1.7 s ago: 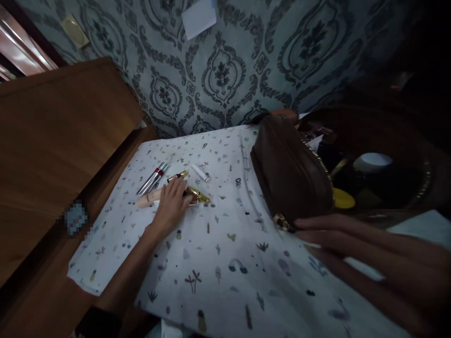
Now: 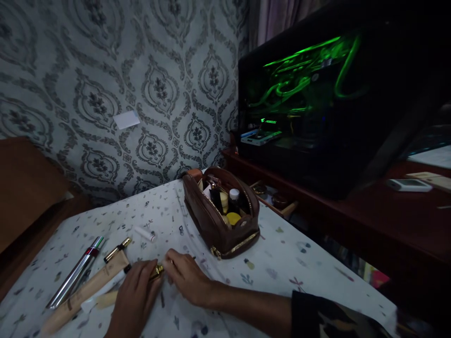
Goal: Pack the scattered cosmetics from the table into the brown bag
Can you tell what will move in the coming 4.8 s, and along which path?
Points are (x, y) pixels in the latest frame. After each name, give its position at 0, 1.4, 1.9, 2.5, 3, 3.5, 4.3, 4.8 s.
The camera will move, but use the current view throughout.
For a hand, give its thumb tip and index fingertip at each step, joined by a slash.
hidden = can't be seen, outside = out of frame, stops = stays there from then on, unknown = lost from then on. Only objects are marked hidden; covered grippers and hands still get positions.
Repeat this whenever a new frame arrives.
shiny gold bottle: (156, 271) (170, 276) (217, 234) (246, 208) (238, 200) (228, 199) (232, 209) (227, 173)
left hand: (157, 279)/(157, 264) (170, 280)/(174, 278) (200, 273)/(199, 241) (246, 265)/(247, 233) (245, 269)/(245, 233) (246, 286)/(246, 247) (251, 291)/(250, 248) (215, 205)/(213, 185)
right hand: (162, 260)/(166, 272) (168, 262)/(175, 276) (229, 223)/(221, 226) (248, 202)/(249, 202) (234, 200)/(230, 200) (228, 199)/(225, 199) (232, 203)/(235, 206) (229, 167)/(228, 170)

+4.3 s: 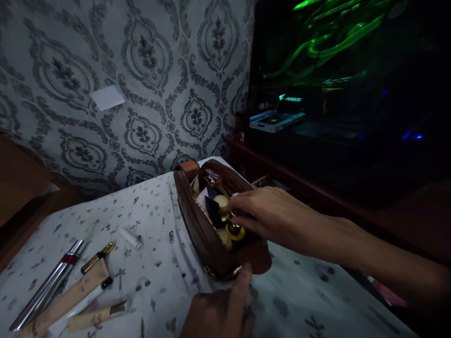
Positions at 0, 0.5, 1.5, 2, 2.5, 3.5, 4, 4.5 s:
shiny gold bottle: (233, 223) (228, 176) (213, 171) (209, 171) (199, 163) (213, 157) (203, 176) hidden
left hand: (252, 321)/(253, 269) (206, 228)/(206, 198) (203, 221)/(210, 200) (204, 219)/(210, 199) (204, 218)/(210, 199) (200, 223)/(211, 202) (187, 219)/(195, 199) (187, 223)/(196, 201)
right hand: (234, 215)/(236, 218) (232, 168)/(229, 171) (214, 159)/(212, 161) (213, 166)/(211, 168) (199, 159)/(198, 158) (206, 139)/(203, 143) (196, 184)/(192, 176) (198, 197)/(197, 199)

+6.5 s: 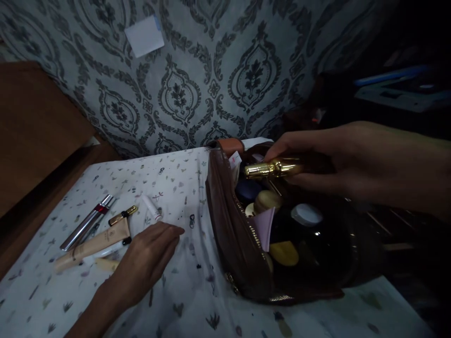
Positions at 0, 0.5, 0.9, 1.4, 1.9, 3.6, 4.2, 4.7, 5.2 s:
shiny gold bottle: (276, 169) (265, 171) (257, 173) (247, 174) (241, 184) (249, 190) stops
slim beige tube with silver cap: (107, 265) (107, 265) (107, 265) (107, 265) (107, 265) (107, 305) outside outside outside
left hand: (175, 238)/(188, 235) (157, 250)/(166, 244) (118, 245)/(116, 225) (116, 255)/(120, 236) (116, 253)/(121, 237) (121, 273)/(126, 246) (107, 321)/(113, 313) (143, 305)/(145, 289) (144, 309)/(147, 287)

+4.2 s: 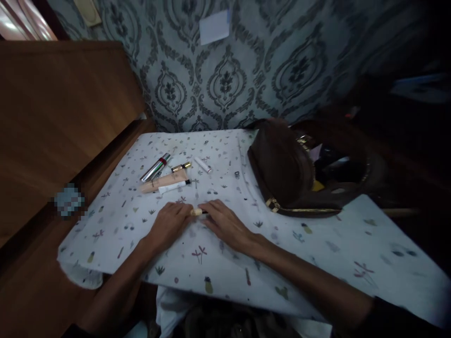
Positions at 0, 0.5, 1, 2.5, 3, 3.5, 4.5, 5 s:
slim beige tube with silver cap: (196, 212) (229, 199) (230, 201) (225, 200) (269, 191) (371, 191) (400, 150) (363, 159)
left hand: (192, 215)/(191, 216) (226, 200)/(216, 202) (224, 205)/(218, 201) (219, 204)/(216, 203) unknown
right hand: (202, 218)/(197, 213) (234, 186)/(231, 197) (231, 188)/(236, 199) (231, 197)/(232, 199) (265, 186)/(259, 188) (375, 196)/(369, 205) (417, 133)/(426, 149) (367, 143)/(375, 148)

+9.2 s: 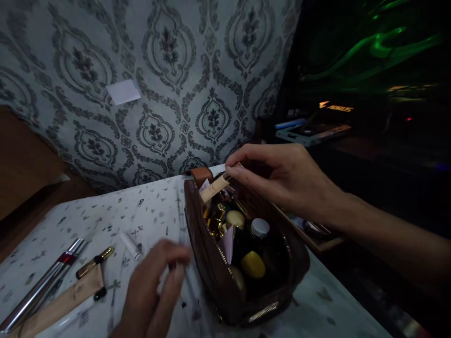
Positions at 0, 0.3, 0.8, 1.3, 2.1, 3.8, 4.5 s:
slim beige tube with silver cap: (217, 186) (220, 189) (222, 186) (205, 144) (243, 165) hidden hidden
right hand: (227, 170)/(227, 177) (229, 176)/(224, 178) (219, 171)/(232, 179) (222, 192)/(221, 188) (257, 158)/(262, 164) (197, 186)/(196, 189) (153, 233)/(155, 224)

